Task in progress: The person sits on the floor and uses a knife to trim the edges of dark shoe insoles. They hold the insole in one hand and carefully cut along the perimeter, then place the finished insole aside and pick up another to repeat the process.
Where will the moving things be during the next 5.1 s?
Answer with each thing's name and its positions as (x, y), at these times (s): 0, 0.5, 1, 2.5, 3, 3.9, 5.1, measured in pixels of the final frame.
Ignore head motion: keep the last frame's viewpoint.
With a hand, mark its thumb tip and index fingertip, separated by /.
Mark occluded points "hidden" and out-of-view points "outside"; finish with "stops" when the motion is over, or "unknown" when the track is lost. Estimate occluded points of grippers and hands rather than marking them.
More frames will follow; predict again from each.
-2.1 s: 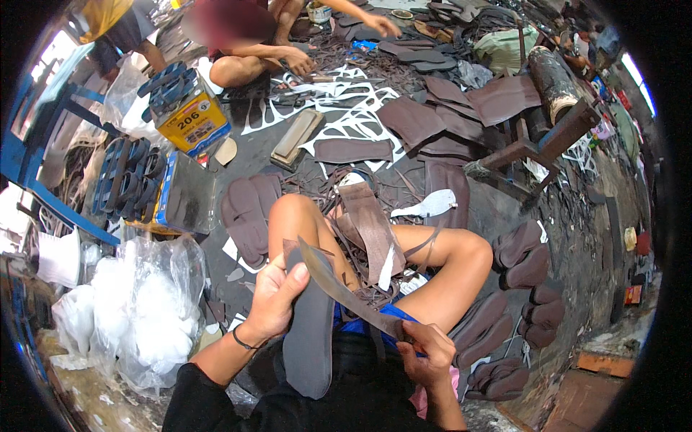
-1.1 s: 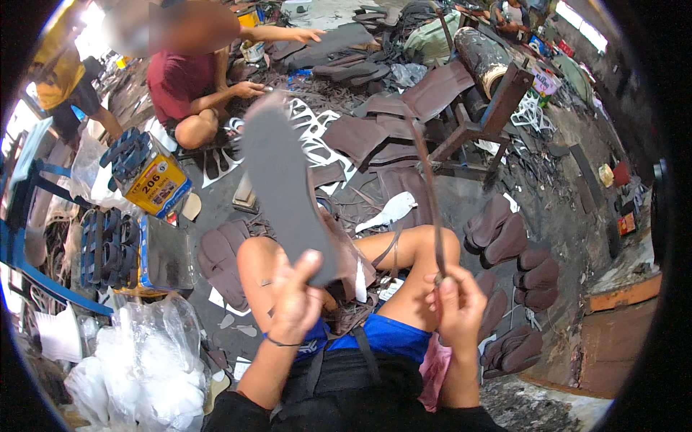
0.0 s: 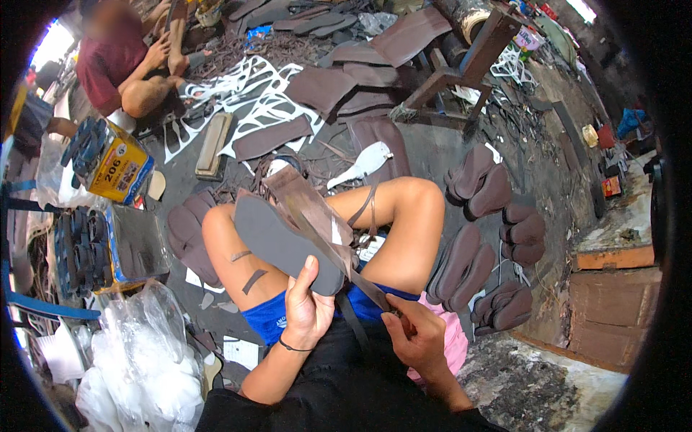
long curved knife with orange handle: (357, 279) (300, 288) (300, 269) (291, 259) (345, 340) (322, 245) (482, 301)
dark grey and brown insole: (287, 244) (276, 263) (272, 260) (266, 318) (281, 363) (191, 319) (459, 258)
left hand: (307, 260)/(313, 244) (285, 292)/(297, 286) (275, 287)/(299, 291) (237, 274)/(237, 247) (284, 353)/(283, 321) (150, 262)/(171, 282) (339, 230)/(331, 188)
right hand: (385, 316)/(391, 300) (347, 325)/(349, 309) (327, 292)/(333, 278) (324, 285)/(318, 262) (403, 352)/(399, 334) (331, 313)/(321, 296) (467, 303)/(465, 307)

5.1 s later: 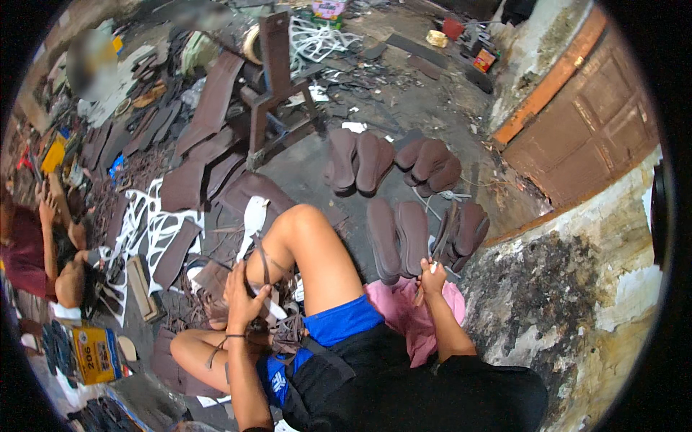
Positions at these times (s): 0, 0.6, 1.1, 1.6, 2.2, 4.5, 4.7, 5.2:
long curved knife with orange handle: (439, 246) (403, 206) (322, 217) (215, 226) (153, 297) (283, 280) (295, 325) (295, 377)
dark grey and brown insole: (176, 254) (176, 254) (176, 254) (179, 245) (257, 331) (175, 405) (220, 403) (246, 403)
wide brown offcut strip: (222, 289) (215, 274) (219, 262) stops
left hand: (270, 289)/(241, 262) (222, 264)/(210, 245) (179, 268)/(172, 262) (185, 269)/(177, 263) (254, 366)/(260, 362) (143, 411)/(136, 400) (159, 397)/(159, 381) (183, 382)/(183, 363)
right hand: (427, 258)/(429, 262) (388, 224)/(387, 222) (327, 237)/(325, 243) (229, 239)/(228, 246) (155, 296)/(163, 297) (310, 305)/(298, 287) (326, 336)/(314, 321) (337, 371)/(323, 359)

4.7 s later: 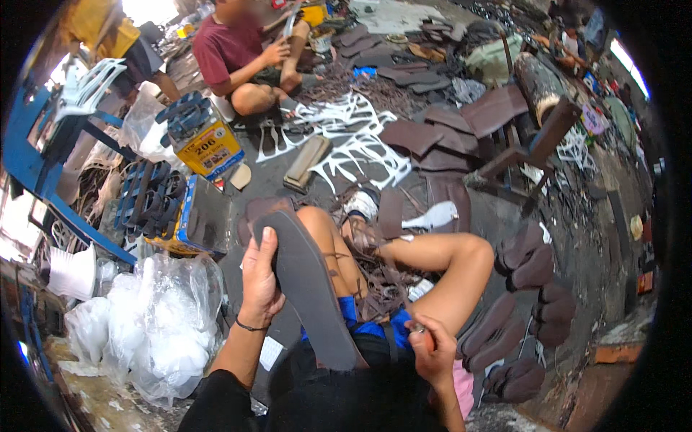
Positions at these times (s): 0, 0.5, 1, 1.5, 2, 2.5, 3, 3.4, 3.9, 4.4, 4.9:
long curved knife with orange handle: (405, 302) (360, 330) (367, 270) (367, 316) (369, 342) (434, 285) (413, 301) (404, 326) (359, 289) (357, 289) (338, 232)
dark grey and brown insole: (308, 286) (325, 309) (337, 306) (303, 303) (318, 343) (324, 257) (358, 235) (354, 250) (338, 268) (332, 271) (325, 270)
left hand: (261, 227)/(275, 220) (297, 243)/(308, 233) (326, 249)/(327, 230) (315, 277)/(317, 251) (339, 342)/(349, 317) (310, 243)/(309, 238) (365, 249)/(375, 244) (358, 275)/(369, 269) (336, 305)/(347, 294) (322, 298)/(337, 303) (313, 298)/(331, 294)
right hand: (412, 331)/(418, 314) (386, 359)/(394, 342) (393, 314)/(399, 296) (400, 348)/(406, 331) (411, 375)/(415, 356) (432, 311)/(431, 297) (423, 349)/(433, 335) (418, 364)/(426, 351) (381, 326)/(388, 314) (380, 325)/(386, 310) (354, 261)/(362, 246)

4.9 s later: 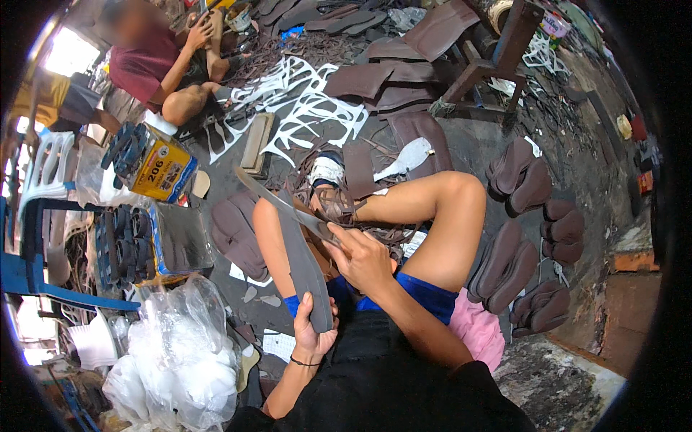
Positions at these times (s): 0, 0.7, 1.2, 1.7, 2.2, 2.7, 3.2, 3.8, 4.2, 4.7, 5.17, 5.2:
long curved knife with orange handle: (303, 218) (335, 247) (339, 300) (333, 298) (311, 253) (429, 235) (398, 269) (348, 277) (356, 278) (358, 203) (382, 170) (381, 170)
dark grey and brown insole: (304, 262) (292, 291) (273, 329) (302, 342) (334, 339) (327, 211) (331, 230) (322, 258) (321, 259) (336, 275) (335, 258) (334, 258)
left hand: (301, 295)/(320, 283) (272, 238)/(273, 226) (256, 272)/(273, 256) (298, 300)/(313, 283) (315, 304)/(325, 278) (349, 214)/(354, 200) (346, 238)/(358, 224) (338, 291)/(346, 279) (333, 299)/(343, 284) (336, 325)/(351, 291) (282, 286)/(343, 272) (288, 284)/(343, 270)
right hand: (331, 243)/(334, 224) (336, 274)/(342, 251) (381, 323)/(384, 303) (410, 330)/(413, 303) (382, 273)/(382, 253) (449, 287)/(459, 271) (432, 315)/(441, 300) (382, 312)/(386, 297) (388, 310)/(393, 294) (354, 235)/(350, 232) (356, 213)/(365, 211) (355, 213)/(364, 212)

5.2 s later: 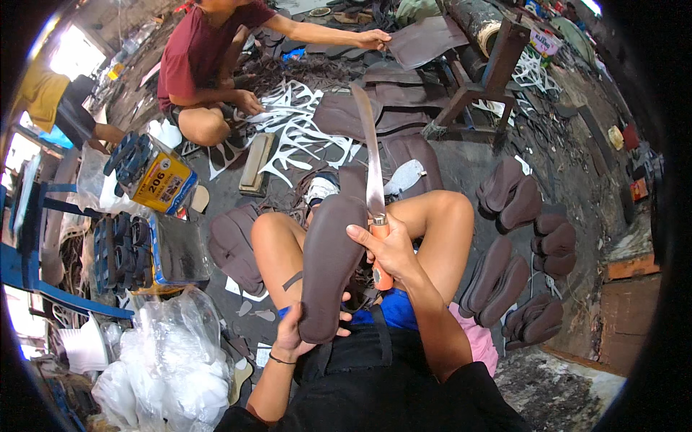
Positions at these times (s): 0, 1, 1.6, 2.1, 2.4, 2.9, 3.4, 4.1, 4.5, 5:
long curved knife with orange handle: (374, 189) (361, 216) (512, 300) (468, 181) (464, 180) (457, 177) (455, 163) (471, 130) (408, 242) (397, 291)
dark grey and brown insole: (330, 268) (333, 214) (497, 274) stops
grey insole on brown backing: (400, 159) (400, 159) (400, 159) (400, 159) (400, 159) (400, 159) (400, 159) (322, 192) (324, 221) (340, 237)
grey insole on brown backing: (426, 160) (426, 160) (426, 160) (426, 160) (426, 160) (426, 160) (426, 160) (365, 173) (359, 195) (383, 218)
left hand: (285, 294)/(337, 283) (313, 239)/(347, 231) (328, 216)/(333, 212) (345, 229)/(344, 221) (344, 232)/(342, 224) (353, 232)/(349, 221) (355, 226)/(352, 217) (330, 202)/(322, 192) (326, 222)/(329, 216) (338, 236)/(342, 230)
right hand: (350, 229)/(358, 229) (354, 266)/(359, 255) (490, 306)/(492, 306) (461, 203)/(466, 206) (441, 206)/(448, 208) (445, 213)/(452, 210) (438, 189)/(445, 187) (443, 166)/(456, 160) (414, 291)/(418, 274) (409, 342)/(417, 328)

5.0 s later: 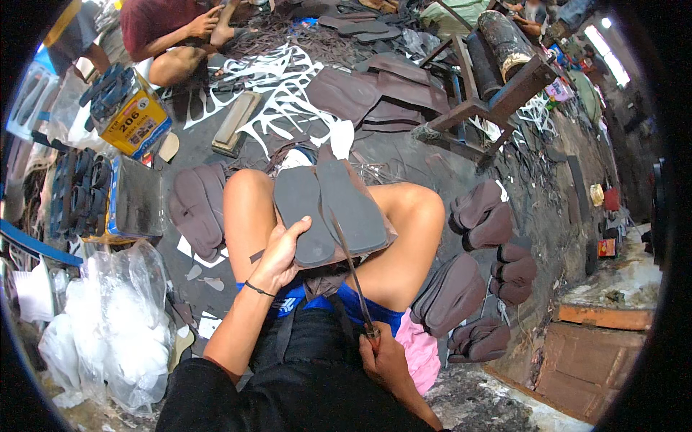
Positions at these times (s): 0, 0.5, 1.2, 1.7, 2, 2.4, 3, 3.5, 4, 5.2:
long curved knife with orange handle: (357, 286) (346, 282) (338, 244) (335, 246) (325, 224) (310, 188) (332, 149) (383, 151) (355, 252) (316, 194)
grey insole on brown backing: (304, 216) (305, 221) (313, 227) (309, 233) (301, 233) (289, 230) (273, 234) (286, 236) (278, 211) (288, 276)
grey insole on brown backing: (354, 207) (354, 214) (363, 219) (361, 225) (360, 226) (360, 219) (406, 183) stops
left hand: (308, 217)/(312, 212) (310, 229)/(311, 221) (321, 239)/(320, 228) (319, 244)/(321, 233) (311, 246)/(315, 236) (295, 243)/(302, 242) (288, 269)/(290, 252) (309, 257)/(306, 245) (286, 227)/(297, 234) (296, 290)/(286, 266)
right hand: (362, 340)/(372, 327) (350, 321)/(360, 312) (335, 292)/(347, 282) (322, 275)/(331, 254) (323, 259)/(328, 245) (316, 197)/(321, 194) (328, 156)/(315, 162) (347, 210)/(334, 199) (364, 290)/(366, 270) (309, 254)/(314, 244)

